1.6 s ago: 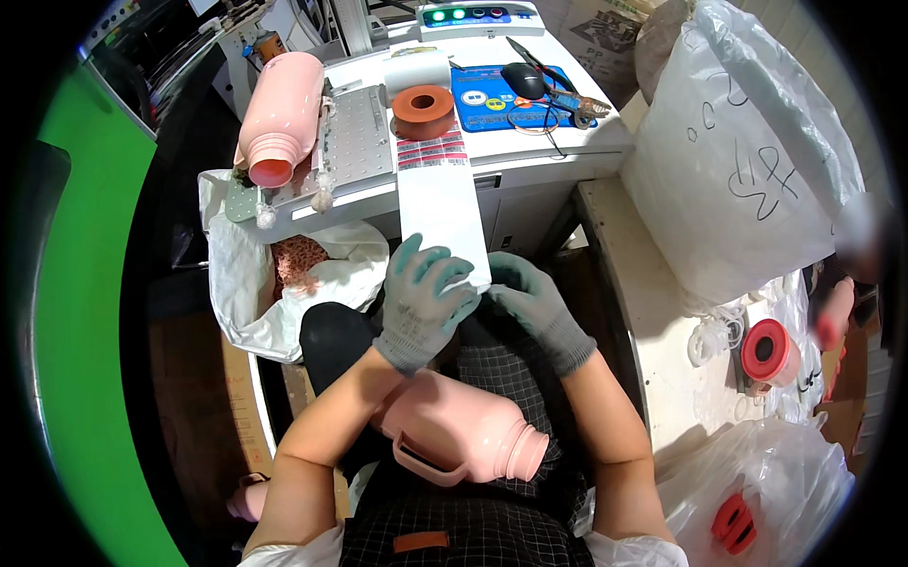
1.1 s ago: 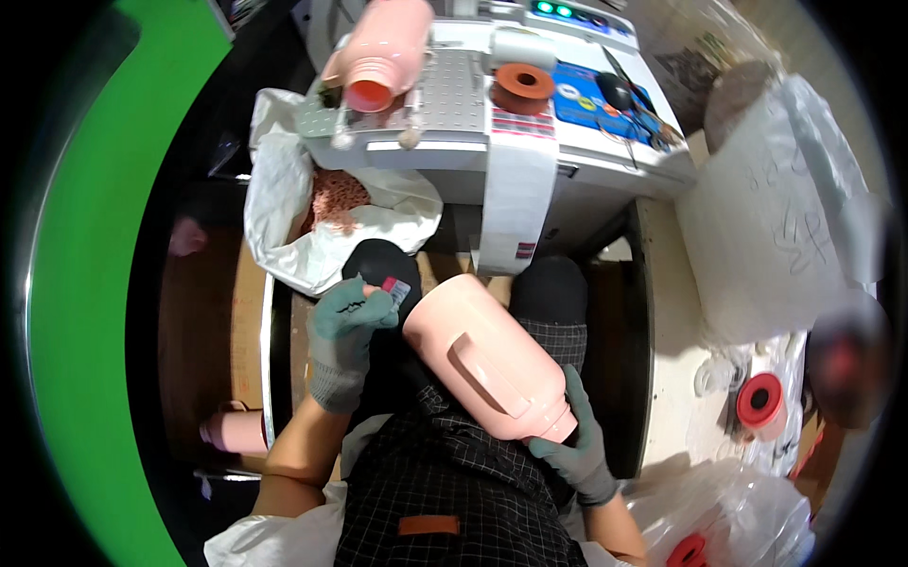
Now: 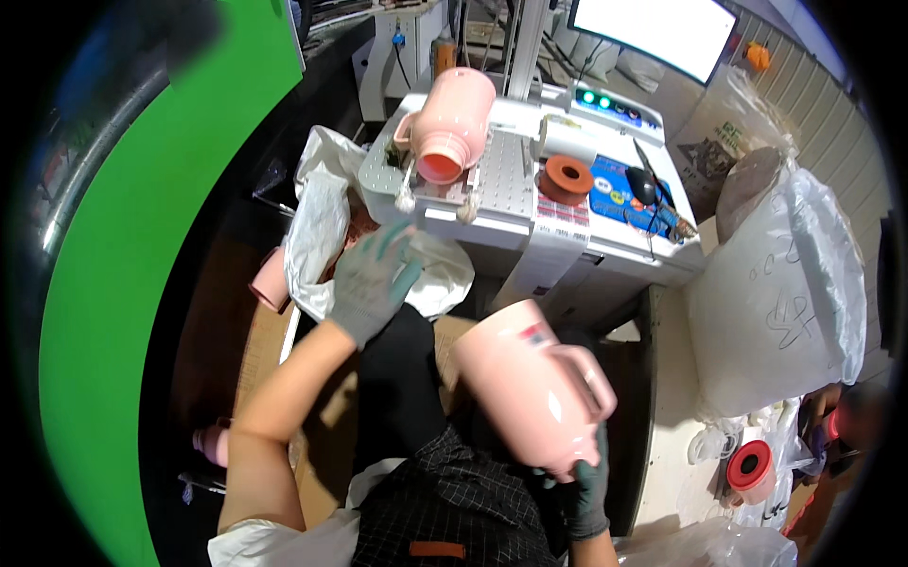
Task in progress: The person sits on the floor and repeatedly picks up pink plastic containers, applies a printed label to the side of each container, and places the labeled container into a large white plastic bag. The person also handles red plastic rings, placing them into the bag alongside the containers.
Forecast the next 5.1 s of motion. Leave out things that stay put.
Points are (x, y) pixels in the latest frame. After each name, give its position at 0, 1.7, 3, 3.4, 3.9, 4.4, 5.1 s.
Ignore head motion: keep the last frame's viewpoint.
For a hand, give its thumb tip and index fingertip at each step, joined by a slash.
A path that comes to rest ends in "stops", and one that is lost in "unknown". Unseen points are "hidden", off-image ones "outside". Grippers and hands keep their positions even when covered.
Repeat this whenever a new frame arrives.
pink plastic jug with handle: (529, 388) (459, 125) stops
pink plastic jug with handle: (451, 122) (480, 432) (506, 402) (522, 428) (529, 412) (664, 482) (738, 459)
red plastic ring base: hidden outside (688, 468) (629, 447) (655, 448) (716, 491) (775, 432)
small printed label: (535, 336) hidden (505, 429) (536, 436) (540, 434) hidden hidden
left hand: (413, 263)/(408, 232) (475, 389)/(495, 347) (432, 343)/(451, 341) (462, 406)/(463, 397) (437, 376)/(445, 358) (534, 496)/(568, 452) (283, 392)/(271, 387)
right hand: (575, 460)/(589, 409) (680, 542)/(696, 543) (632, 480)/(673, 453) (571, 494)/(611, 444) (595, 464)/(618, 433) (624, 478)/(648, 468) (744, 439)/(736, 442)

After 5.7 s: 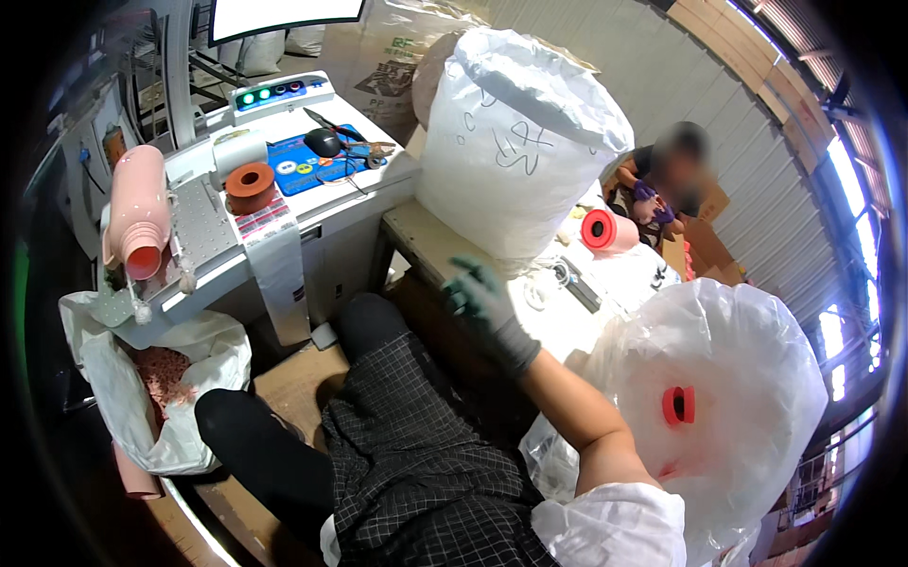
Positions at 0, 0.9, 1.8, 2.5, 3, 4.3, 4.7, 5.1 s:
pink plastic jug with handle: outside (333, 420) (347, 423) (371, 404) (344, 421) (346, 415) (348, 408) (359, 409)
left hand: (196, 513)/(176, 514) (376, 456)/(327, 415) (384, 444)/(331, 390) (403, 413)/(370, 388) (395, 437)/(348, 400) (353, 436)/(325, 387) (354, 429)/(322, 376) (362, 420)/(356, 394)
right hand: (457, 275)/(450, 259) (348, 451)/(315, 391) (377, 457)/(335, 390) (400, 436)/(392, 422) (386, 442)/(381, 431) (504, 288)/(507, 280) (502, 285)/(513, 274) (357, 383)/(348, 356)

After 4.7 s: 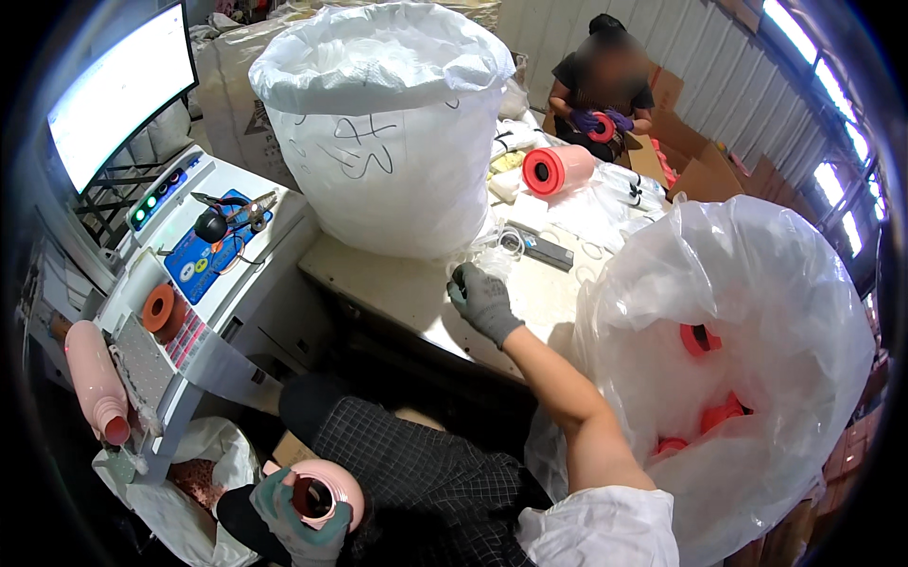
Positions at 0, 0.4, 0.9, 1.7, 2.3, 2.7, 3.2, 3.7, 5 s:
pink plastic jug with handle: (321, 495) (323, 499) (298, 491) (299, 497) (316, 511) stops
white label backing strip: (227, 371) (227, 371) (227, 371) (227, 371) (227, 380) (226, 389) (216, 381) (228, 394) (208, 379)
small printed label: hidden hidden hidden hidden hidden (280, 408) (274, 405) (282, 416) (256, 417)
left hand: (338, 506)/(285, 475) (333, 505)/(314, 487) (340, 512)/(319, 509) (298, 513)/(288, 504) (241, 396)/(235, 396) (246, 438)/(249, 419) (268, 422)/(254, 413) (239, 521)/(239, 532) (250, 435)/(238, 426)
right hand: (446, 291)/(455, 271) (313, 475)/(300, 447) (349, 527)/(315, 504) (318, 518)/(311, 507) (316, 446)/(302, 425) (290, 418)/(277, 406) (283, 420)/(272, 410) (289, 418)/(273, 402) (273, 426)/(251, 394)

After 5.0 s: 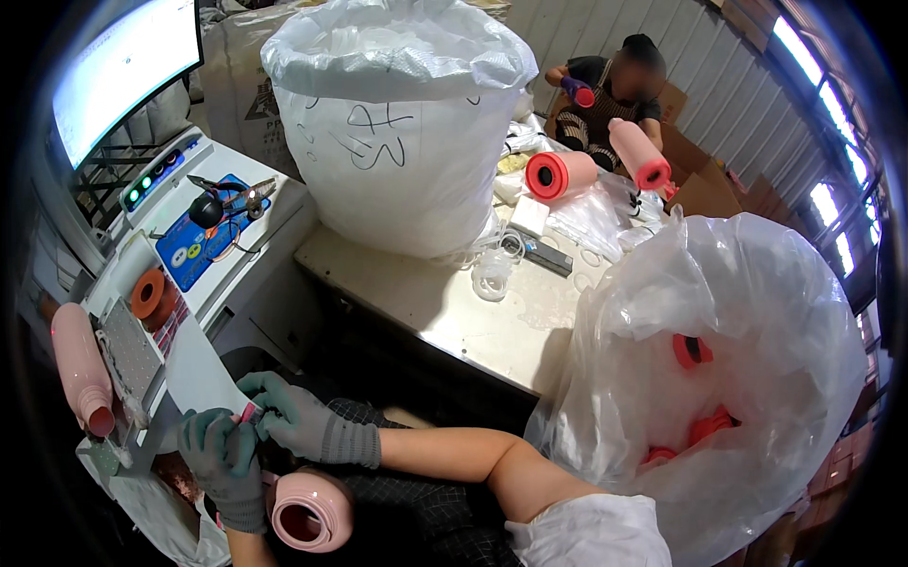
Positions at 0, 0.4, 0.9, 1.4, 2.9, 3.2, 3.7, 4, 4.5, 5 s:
pink plastic jug with handle: (81, 366) (81, 366) (81, 366) (81, 366) outside outside (207, 490) (213, 442) (286, 421) (363, 488)
pink plastic jug with handle: (309, 510) (309, 510) (302, 494) (302, 513) (81, 365) stops
small printed label: (248, 412) (242, 489) (262, 514) (275, 521) hidden hidden hidden hidden hidden hidden
left hand: (241, 431)/(230, 421) (252, 502)/(241, 497) (262, 527)/(253, 519) (271, 529)/(274, 534) (301, 550)/(284, 556) (290, 549)/(275, 557) (207, 559)/(193, 540) (216, 527)/(186, 519) (246, 377)/(234, 361) (305, 479)/(313, 475)
right hand: (265, 423)/(243, 388) (346, 464)/(341, 462) (398, 507)/(364, 444) (392, 530)/(356, 455) (118, 422)/(76, 393) (112, 434)/(73, 386) (211, 362)/(205, 387) (273, 443)/(263, 419) (339, 459)/(313, 436) (500, 439)/(501, 421)

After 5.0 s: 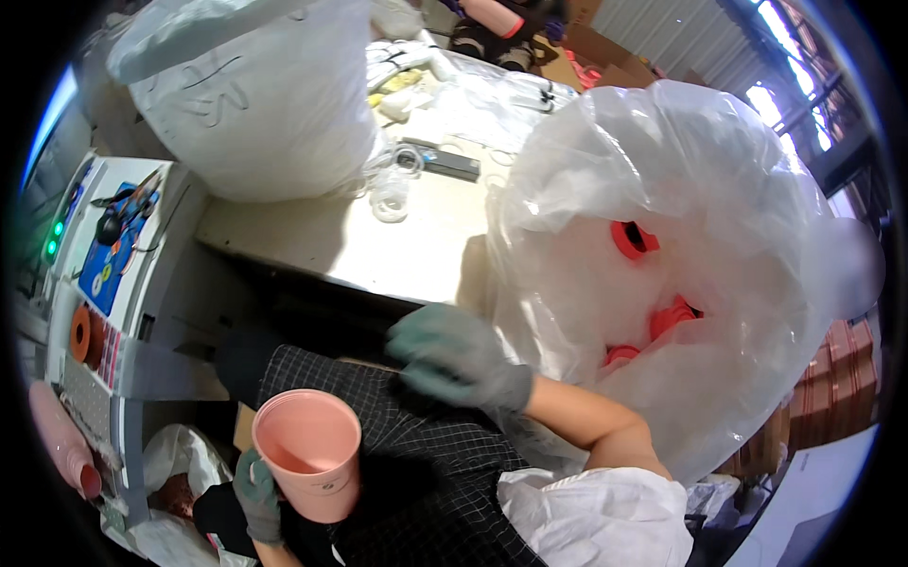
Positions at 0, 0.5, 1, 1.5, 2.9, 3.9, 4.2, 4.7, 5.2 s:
pink plastic jug with handle: (311, 456) (291, 460) (295, 456) (262, 491) (310, 473) hidden hidden hidden (463, 92)
pink plastic jug with handle: outside outside outside outside outside outside outside outside (239, 466)
red plastic ring base: (633, 238) (629, 248) (618, 244) (310, 378) (258, 457) (466, 110) stops
left hand: (257, 463)/(265, 456) (239, 481)/(252, 482) (248, 473)/(259, 469) (261, 519)/(259, 508) (310, 506)/(286, 501) outside outside outside (274, 531)/(241, 538)
right hand: (412, 374)/(405, 354) (602, 254)/(610, 248) (645, 227)/(651, 225) (327, 354)/(324, 332) (306, 455)/(280, 427) (373, 200)/(356, 197) (296, 291)/(284, 291) (254, 378)/(242, 372) (271, 471)/(227, 396)

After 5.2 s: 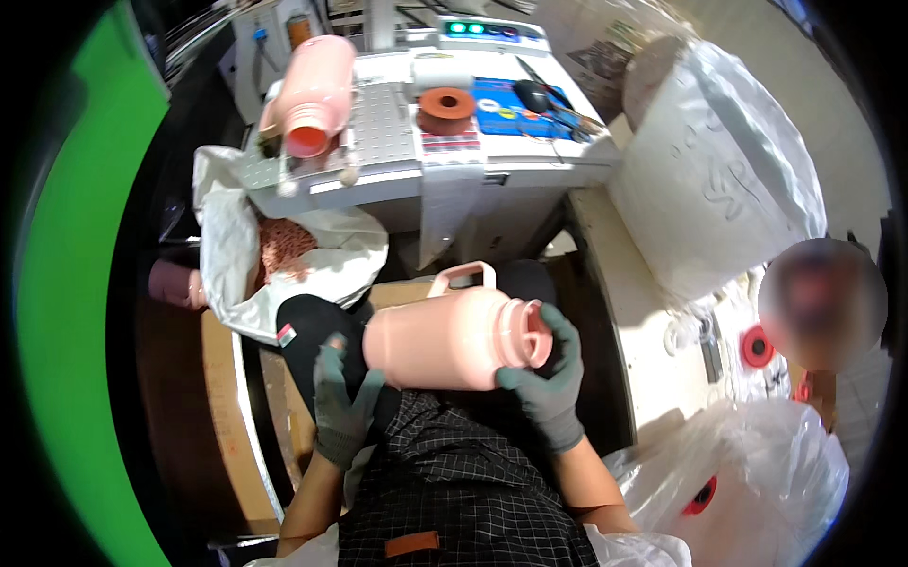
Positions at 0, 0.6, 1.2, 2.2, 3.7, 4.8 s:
pink plastic jug with handle: (454, 337) (455, 357) (427, 370) (476, 370) (452, 336) (484, 339)
left hand: (383, 385)/(350, 349) (522, 413)/(528, 366) (450, 405)/(437, 354) (467, 381)/(472, 321) (427, 350)/(430, 328) (323, 321)/(306, 307)
right hand: (495, 380)/(537, 313) (494, 415)/(492, 398) (596, 383)/(587, 372) (669, 362)/(674, 362) (422, 379)/(427, 355) (553, 397)/(570, 354)

